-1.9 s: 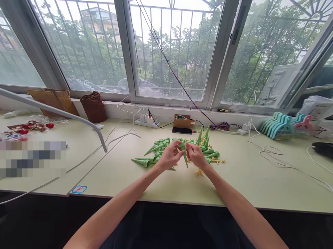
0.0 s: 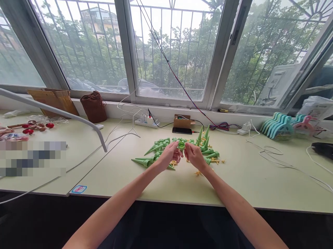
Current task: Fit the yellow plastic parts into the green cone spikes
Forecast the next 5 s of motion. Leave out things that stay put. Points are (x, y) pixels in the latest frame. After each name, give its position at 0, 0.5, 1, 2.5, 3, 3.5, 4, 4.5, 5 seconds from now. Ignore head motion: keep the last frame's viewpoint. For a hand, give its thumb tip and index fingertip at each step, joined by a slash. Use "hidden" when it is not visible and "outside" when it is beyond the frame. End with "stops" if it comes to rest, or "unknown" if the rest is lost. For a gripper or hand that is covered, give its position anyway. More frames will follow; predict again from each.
green cone spike: (182, 147) (181, 147) (182, 148) (184, 144) (185, 147) (185, 145) (184, 151) (185, 156) (184, 154)
left hand: (180, 141)/(180, 147) (181, 141)/(182, 148) (182, 143)/(181, 146) (186, 153)/(184, 142) (184, 153)/(187, 145) (184, 147)/(182, 144) (185, 145)/(182, 147) (188, 153)/(183, 151) (186, 152)/(183, 149)

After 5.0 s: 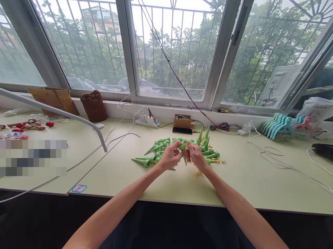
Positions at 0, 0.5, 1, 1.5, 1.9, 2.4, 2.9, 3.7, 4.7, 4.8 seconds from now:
green cone spike: (184, 154) (184, 149) (185, 145) (182, 151) (181, 146) (182, 146) (183, 142) (182, 147) (185, 149) (185, 149)
left hand: (187, 152)/(183, 149) (184, 152)/(184, 150) (182, 143)/(180, 141) (184, 145)/(181, 143) (186, 151)/(182, 141) (186, 154)/(182, 139) (185, 148)/(180, 139) (182, 144)/(181, 148) (185, 153)/(186, 152) (185, 153)/(187, 152)

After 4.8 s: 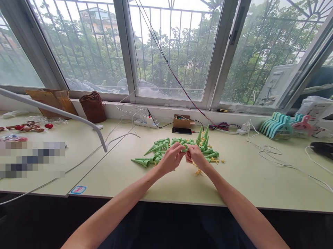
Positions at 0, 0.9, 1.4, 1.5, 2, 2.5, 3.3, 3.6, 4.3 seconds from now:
left hand: (184, 153)/(187, 152) (182, 145)/(179, 143) (183, 147)/(179, 141) (183, 147)/(179, 140) (184, 151)/(181, 139) (183, 148)/(182, 144) (184, 148)/(183, 154) stops
right hand: (185, 144)/(191, 155) (185, 145)/(187, 153) (184, 146)/(188, 153) (184, 146)/(188, 153) (183, 146)/(187, 156) (180, 149)/(187, 156) (179, 151)/(186, 158) stops

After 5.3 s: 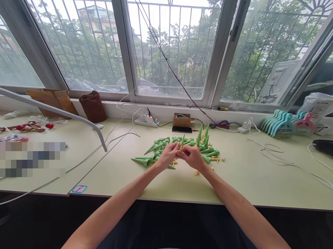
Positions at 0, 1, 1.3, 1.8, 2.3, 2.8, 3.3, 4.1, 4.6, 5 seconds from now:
green cone spike: (182, 142) (183, 142) (183, 142) (182, 143) (178, 144) (184, 154) stops
left hand: (183, 144)/(178, 152) (183, 145)/(184, 150) (183, 145)/(184, 151) (184, 144)/(184, 150) (182, 142)/(179, 148) (187, 154)/(183, 158) (185, 158)/(184, 160) (184, 158)/(184, 157) (185, 157)/(184, 155) (175, 141)/(175, 146)
right hand: (178, 152)/(187, 156) (178, 152)/(183, 156) (179, 153)/(183, 157) (179, 152)/(186, 157) (185, 144)/(188, 152) (192, 140)/(189, 149) (190, 140)/(188, 150) (182, 148)/(186, 153) (187, 141)/(186, 145) (189, 140)/(192, 148)

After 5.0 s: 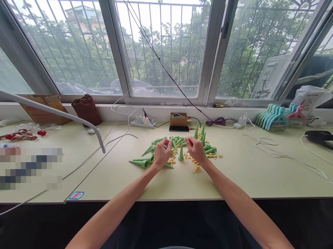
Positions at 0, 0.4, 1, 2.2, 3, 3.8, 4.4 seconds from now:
left hand: (173, 141)/(172, 145) (174, 146)/(174, 148) (175, 156)/(174, 159) (176, 150)/(177, 152) stops
right hand: (186, 139)/(189, 147) (186, 139)/(190, 147) (186, 139)/(189, 147) (187, 149)/(187, 151) (186, 155)/(184, 156) (186, 157)/(184, 157) (186, 162)/(183, 158)

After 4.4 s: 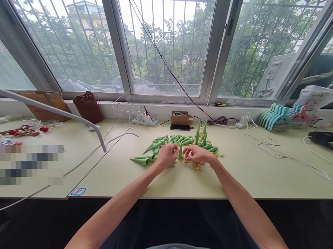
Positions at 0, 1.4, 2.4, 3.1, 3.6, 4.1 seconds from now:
small yellow plastic part: (184, 158) (183, 156) (181, 145) stops
right hand: (187, 160)/(183, 156) (186, 153)/(183, 156) (181, 146)/(183, 150) (181, 146)/(182, 149) stops

